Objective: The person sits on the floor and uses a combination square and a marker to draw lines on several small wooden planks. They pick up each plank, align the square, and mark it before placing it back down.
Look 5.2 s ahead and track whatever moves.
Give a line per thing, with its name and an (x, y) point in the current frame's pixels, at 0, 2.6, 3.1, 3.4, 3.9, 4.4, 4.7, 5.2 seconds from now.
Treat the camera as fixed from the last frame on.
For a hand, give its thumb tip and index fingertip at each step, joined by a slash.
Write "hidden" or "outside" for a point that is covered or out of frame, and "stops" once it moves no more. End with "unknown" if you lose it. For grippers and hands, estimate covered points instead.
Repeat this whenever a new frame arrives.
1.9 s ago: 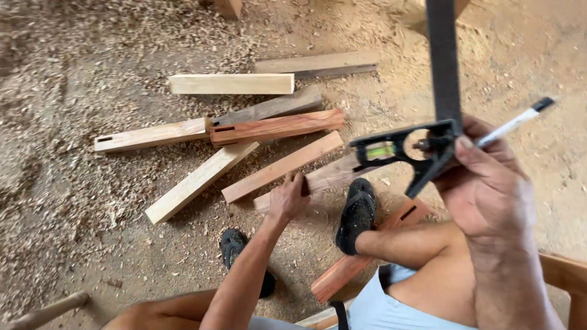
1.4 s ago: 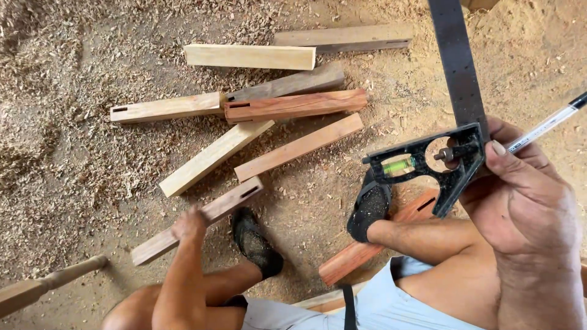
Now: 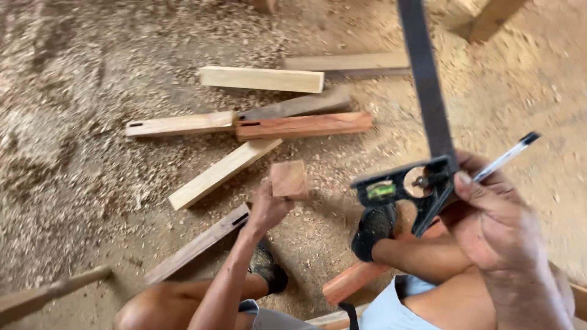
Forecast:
combination square: (438, 142) (277, 173) (278, 180) (267, 176) (268, 166) (316, 147) (293, 194) (267, 214)
pen with black cap: (503, 159) (315, 177) (313, 177) (304, 179) (311, 175) (363, 170) (346, 218) (320, 232)
plain salmon-brown plank: (290, 182) (275, 208) stops
right hand: (460, 176)/(449, 157) (297, 195)/(291, 182) (295, 197)/(288, 182) (286, 197)/(278, 184) (291, 194)/(283, 179) (342, 184)/(333, 170) (330, 231)/(322, 216) (305, 248)/(297, 234)

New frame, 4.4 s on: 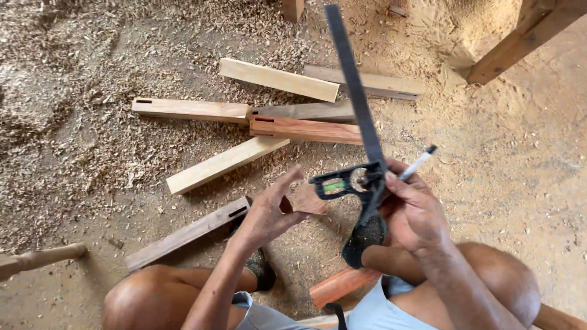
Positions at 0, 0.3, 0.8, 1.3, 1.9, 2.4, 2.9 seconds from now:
combination square: (369, 138) (334, 181) (304, 197) (306, 197) (307, 197) (308, 196) (302, 193)
pen with black cap: (415, 166) (385, 212) (351, 223) (354, 222) (354, 223) (354, 222) (349, 224)
left hand: (305, 217)/(298, 166) (302, 208)/(294, 166) (302, 197)/(302, 176) (306, 198)/(303, 176) stops
right hand: (390, 177)/(382, 163) (368, 221)/(359, 207) (336, 236)/(327, 222) (340, 234)/(328, 222) (340, 235)/(328, 224) (340, 234)/(327, 218) (335, 235)/(325, 217)

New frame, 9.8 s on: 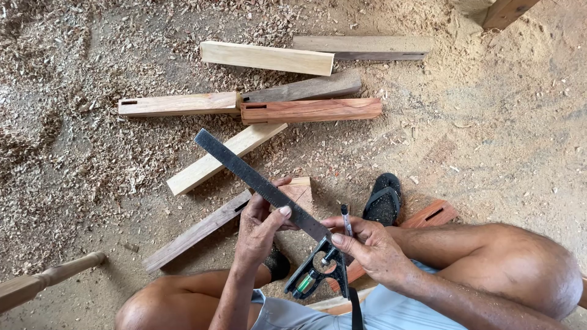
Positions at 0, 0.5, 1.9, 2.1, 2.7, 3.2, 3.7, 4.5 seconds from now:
pen with black cap: (347, 223) (343, 220) (370, 193) (378, 200) (340, 216) (347, 221) (339, 218) (339, 227)
right hand: (334, 238)/(323, 227) (333, 238)/(316, 221) (356, 202)/(342, 190) (366, 201)/(350, 189) (317, 220)/(312, 204) (318, 229)/(322, 216) (315, 226)/(310, 206) (334, 245)/(326, 236)

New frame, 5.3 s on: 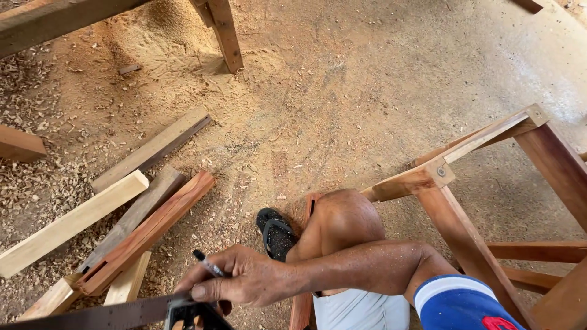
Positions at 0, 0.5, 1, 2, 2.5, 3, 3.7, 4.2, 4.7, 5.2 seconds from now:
combination square: (160, 313) (127, 265) (137, 299) outside outside outside outside outside outside outside
pen with black cap: (211, 266) (222, 236) (206, 265) outside (203, 326) (203, 328) outside (199, 328) (200, 328) (195, 283)
right hand: (198, 295)/(185, 296) (202, 274)/(189, 272) (198, 288)/(186, 287) outside outside outside outside outside outside (181, 300)/(176, 305)

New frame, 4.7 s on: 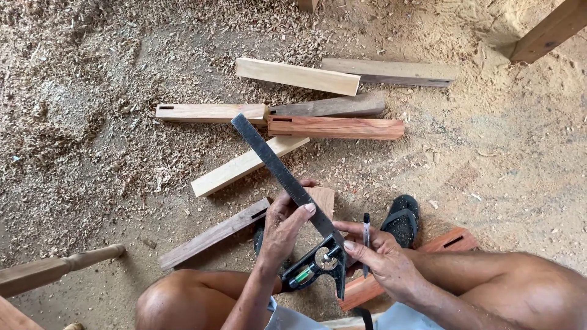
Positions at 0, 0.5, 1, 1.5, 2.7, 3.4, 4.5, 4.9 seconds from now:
combination square: (305, 202) (304, 202) (306, 203) (306, 202) (378, 155) (306, 208) stops
pen with black cap: (366, 240) (405, 214) (362, 224) (367, 225) (458, 191) (373, 234) (368, 233) (368, 232)
left hand: (309, 208)/(310, 185) (309, 207)/(309, 183) (311, 206)/(311, 184) (312, 207)/(311, 183) (333, 222)/(295, 192) (313, 221)/(305, 180) (308, 213)/(306, 183) (308, 212)/(305, 184)
right hand: (348, 245)/(336, 226) (390, 215)/(370, 209) (341, 227)/(339, 212) (343, 227)/(341, 218) (424, 201)/(416, 186) (357, 245)/(345, 234) (351, 242)/(339, 234) (351, 242)/(339, 235)

